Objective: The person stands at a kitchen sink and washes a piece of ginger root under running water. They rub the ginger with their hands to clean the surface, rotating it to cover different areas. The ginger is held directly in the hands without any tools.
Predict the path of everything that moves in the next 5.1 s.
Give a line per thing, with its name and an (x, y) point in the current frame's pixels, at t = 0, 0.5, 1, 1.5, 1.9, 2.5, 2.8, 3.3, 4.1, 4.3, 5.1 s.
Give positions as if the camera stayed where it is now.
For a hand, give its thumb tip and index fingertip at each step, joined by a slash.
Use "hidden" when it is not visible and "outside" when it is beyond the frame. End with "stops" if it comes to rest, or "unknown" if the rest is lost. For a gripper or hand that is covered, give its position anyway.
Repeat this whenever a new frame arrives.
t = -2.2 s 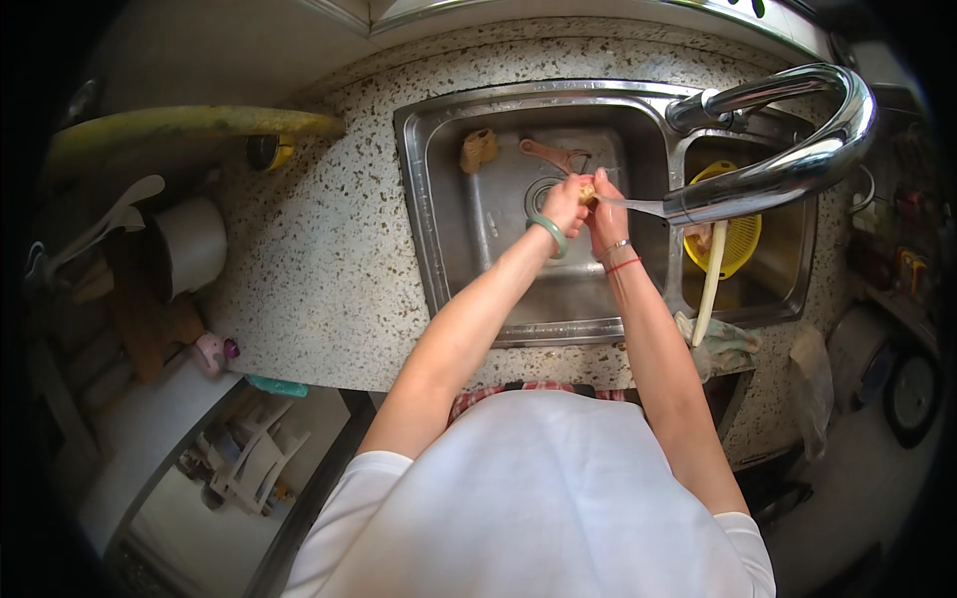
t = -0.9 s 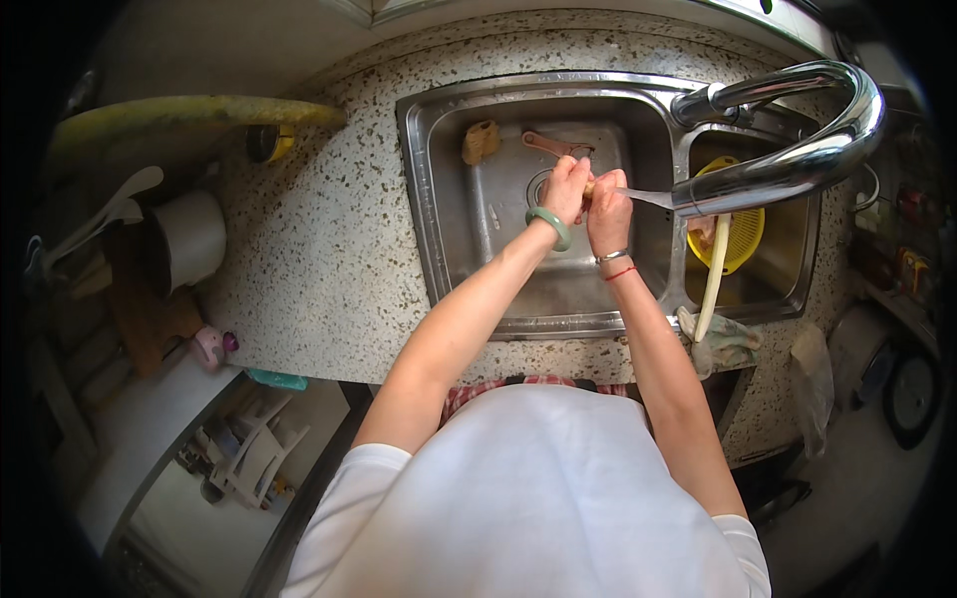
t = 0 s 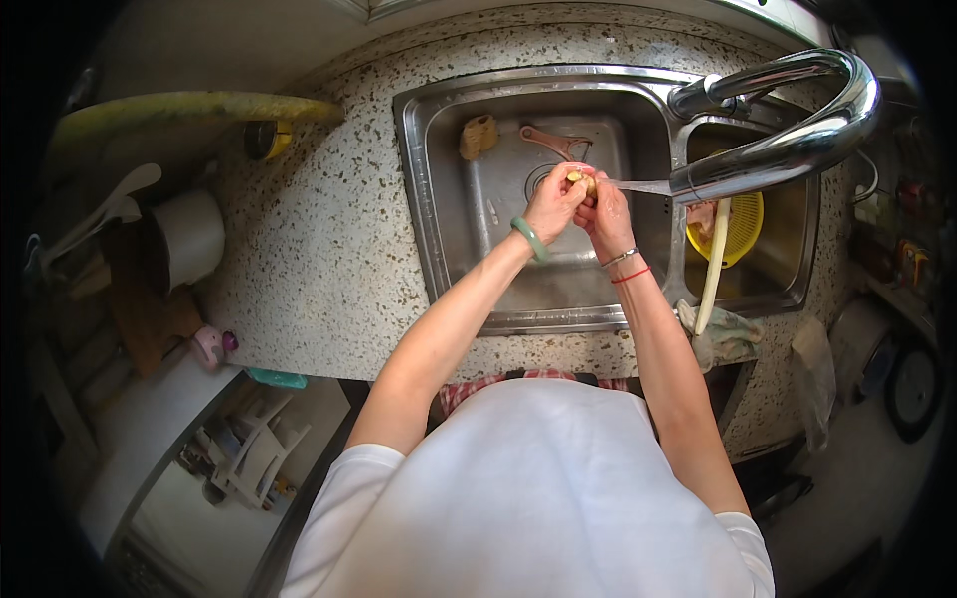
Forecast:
left hand: (585, 181)/(591, 169) (582, 184)/(591, 170) (578, 185)/(584, 160) (580, 188)/(595, 173) (579, 178)/(586, 169) (582, 185)/(592, 178) (594, 180)/(601, 175) (588, 180)/(599, 180) (569, 151)/(582, 172) (580, 168)/(590, 180) (571, 167)/(572, 185)
right hand: (605, 172)/(577, 183) (601, 173)/(575, 180) (598, 179)/(578, 175) (601, 180)/(581, 193) (597, 178)/(575, 194) (607, 176)/(590, 200) (615, 173)/(595, 205) (608, 173)/(597, 204) (594, 179)/(576, 209) (593, 174)/(596, 203) (588, 181)/(584, 192)

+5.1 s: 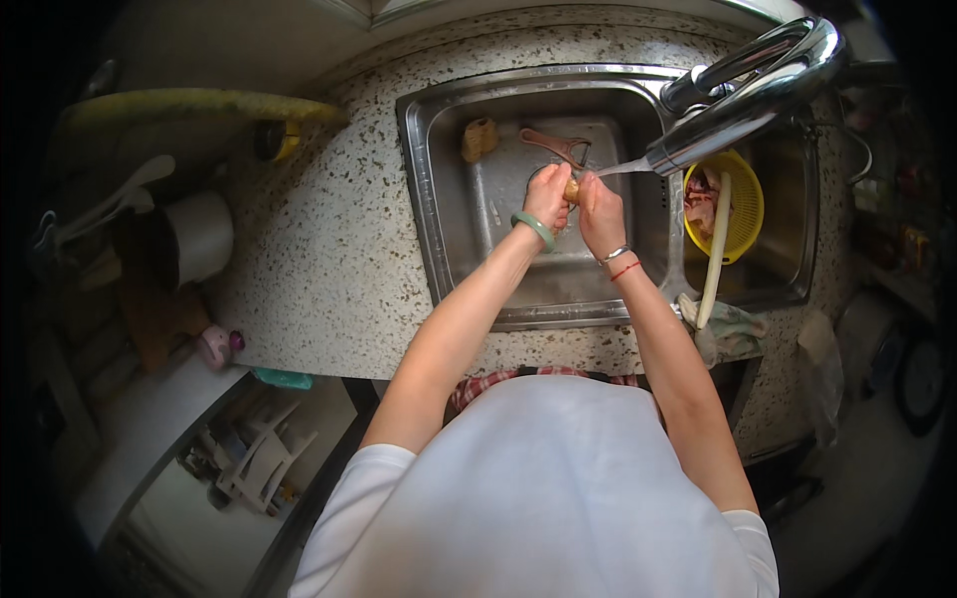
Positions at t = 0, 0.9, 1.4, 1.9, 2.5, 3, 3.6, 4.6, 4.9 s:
short ginger piece: (571, 190) (583, 180) (580, 178) (579, 179) (582, 185) (589, 187) (583, 194) (587, 174) (579, 179)
left hand: (566, 165)/(568, 182) (577, 178)/(570, 186) (569, 177)/(578, 182) (569, 183)/(575, 196) (568, 178)/(564, 172) (584, 190)/(590, 186) (575, 193)/(587, 188) (564, 161)/(575, 172) (566, 168)/(566, 178)
right hand: (582, 176)/(580, 189) (588, 183)/(582, 178) (589, 182)/(579, 175) (590, 182)/(580, 173) (600, 175)/(585, 199) (603, 178)/(589, 206) (594, 179)/(584, 201) (581, 172)/(578, 172) (588, 157)/(577, 166)

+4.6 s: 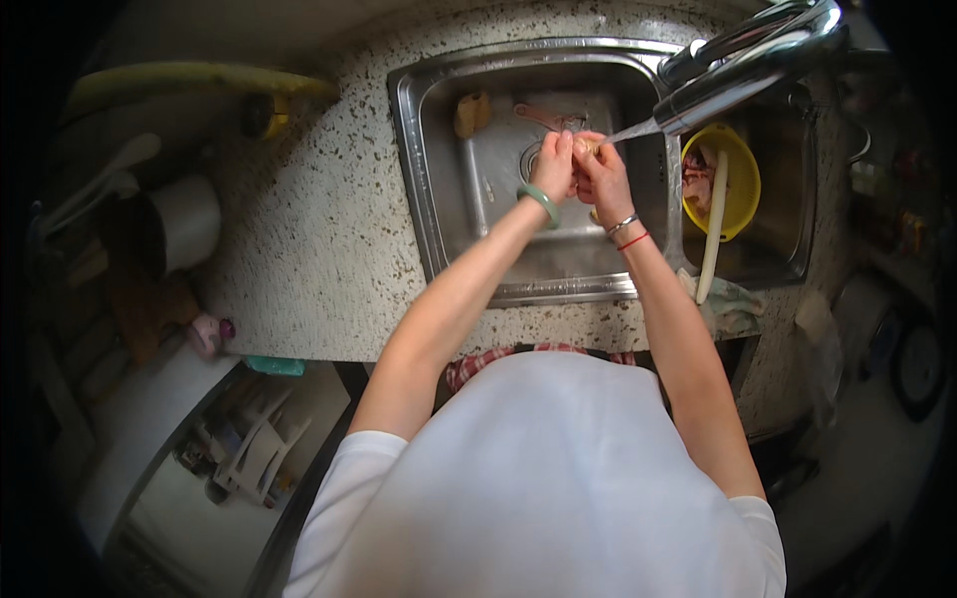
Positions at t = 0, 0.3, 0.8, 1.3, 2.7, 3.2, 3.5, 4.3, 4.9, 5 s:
short ginger piece: (586, 148) (577, 153) (577, 151) (576, 149) (585, 163) (578, 158) (578, 158) (577, 155) (571, 162) (574, 163)
left hand: (563, 135)/(574, 147) (565, 141)/(564, 152) (563, 149)/(561, 157) (559, 157)/(558, 154) (575, 157)/(576, 181) (581, 166)/(577, 187) (581, 166)/(579, 185) (577, 158)/(574, 175) (579, 168)/(574, 155) (579, 169)/(577, 157)
right hand: (580, 145)/(577, 145) (587, 131)/(576, 140) (574, 144)/(569, 154) (572, 158)/(572, 140) (593, 154)/(573, 155) (594, 155)/(573, 158) (595, 154)/(574, 155) (594, 153)/(573, 159) (590, 154)/(578, 171) (591, 154)/(581, 171)

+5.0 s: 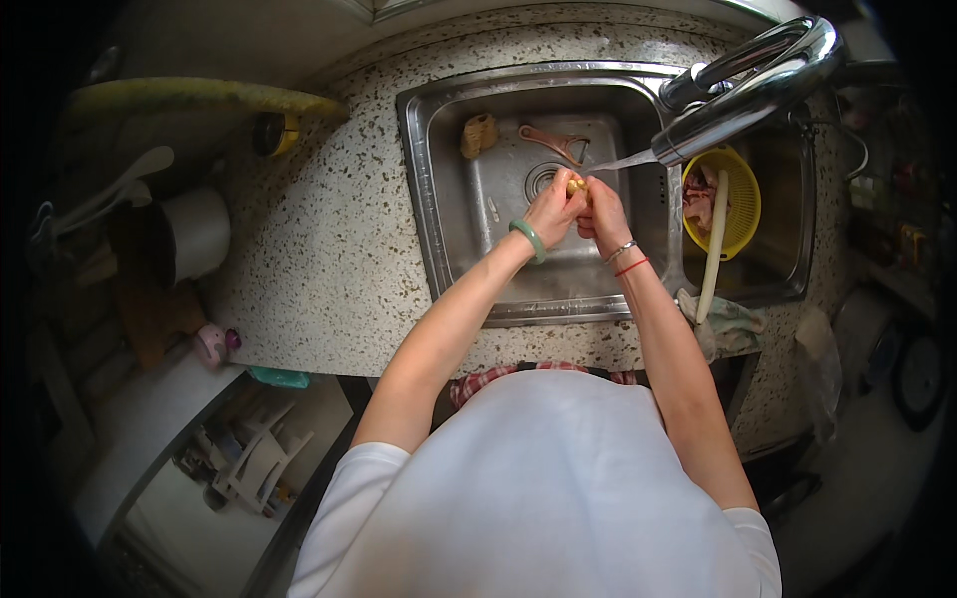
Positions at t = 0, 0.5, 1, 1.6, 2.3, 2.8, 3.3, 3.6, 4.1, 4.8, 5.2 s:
short ginger piece: (576, 185) (583, 188) (582, 183) (580, 176) (590, 177) (587, 174) (584, 171) (594, 160) (594, 163) (583, 163) (586, 168)
left hand: (580, 191)/(578, 179) (585, 191)/(583, 183) (573, 142)/(586, 164) (573, 155)/(586, 161) (581, 155)/(585, 152) (580, 153)/(592, 153) (573, 138)/(592, 154) (589, 156)/(593, 142) (581, 147)/(603, 152) (598, 168)/(595, 152) (588, 181)/(588, 151)
right hand: (592, 176)/(582, 194) (597, 178)/(583, 190) (590, 164)/(579, 170) (591, 167)/(575, 172) (596, 171)/(591, 180) (595, 157)/(580, 164) (596, 165)/(580, 164) (598, 170)/(587, 165) (593, 176)/(592, 161) (593, 186)/(600, 166) (592, 177)/(594, 164)

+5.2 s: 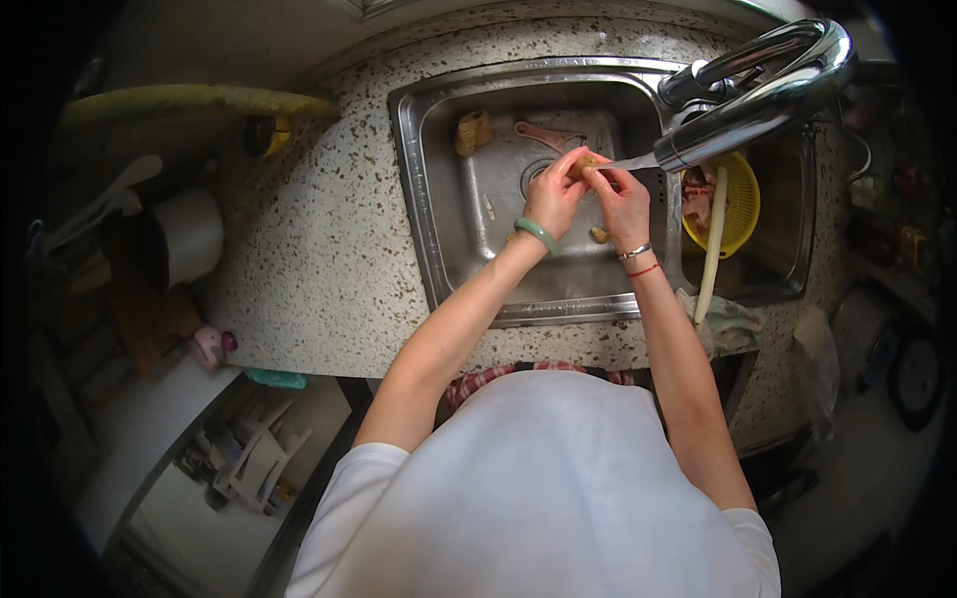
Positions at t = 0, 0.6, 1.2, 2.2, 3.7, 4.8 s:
short ginger piece: (583, 166) (587, 168) (586, 174) (590, 170) (596, 226) hidden
long knobby ginger piece: hidden hidden hidden hidden (541, 224) (566, 194)
left hand: (585, 179)/(585, 149) (580, 173)/(578, 164) (581, 176)/(577, 169) (583, 170)/(577, 166) (535, 220)/(529, 206) (560, 150)/(548, 160)
right hand: (589, 175)/(591, 161) (584, 178)/(584, 155) (587, 181)/(584, 166) (587, 176)/(584, 159) (601, 205)/(603, 200) (566, 178)/(564, 180)

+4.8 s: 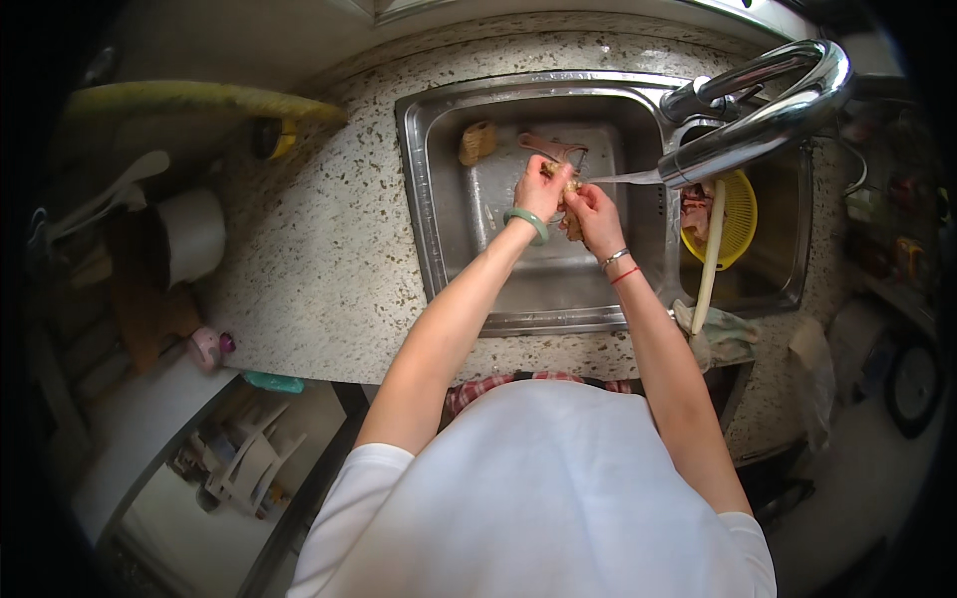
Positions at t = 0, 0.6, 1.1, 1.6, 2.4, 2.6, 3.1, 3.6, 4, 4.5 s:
long knobby ginger piece: (568, 206) (585, 236) (579, 240) (580, 255) (581, 225) (582, 244) (584, 225) (590, 227) stops
left hand: (564, 163)/(551, 172) (587, 158)/(591, 180) (580, 162)/(587, 181) (590, 169)/(597, 183) (574, 160)/(592, 180) (585, 173)/(596, 169) (582, 180)/(590, 179) (582, 182)/(593, 183) (577, 192)/(594, 188) (583, 185)/(596, 187)
right hand: (569, 191)/(567, 192) (593, 197)/(577, 217) (590, 198)/(571, 218) (598, 205)/(575, 219) (595, 203)/(574, 219) (598, 201)/(575, 217) (596, 206)/(582, 221) stops

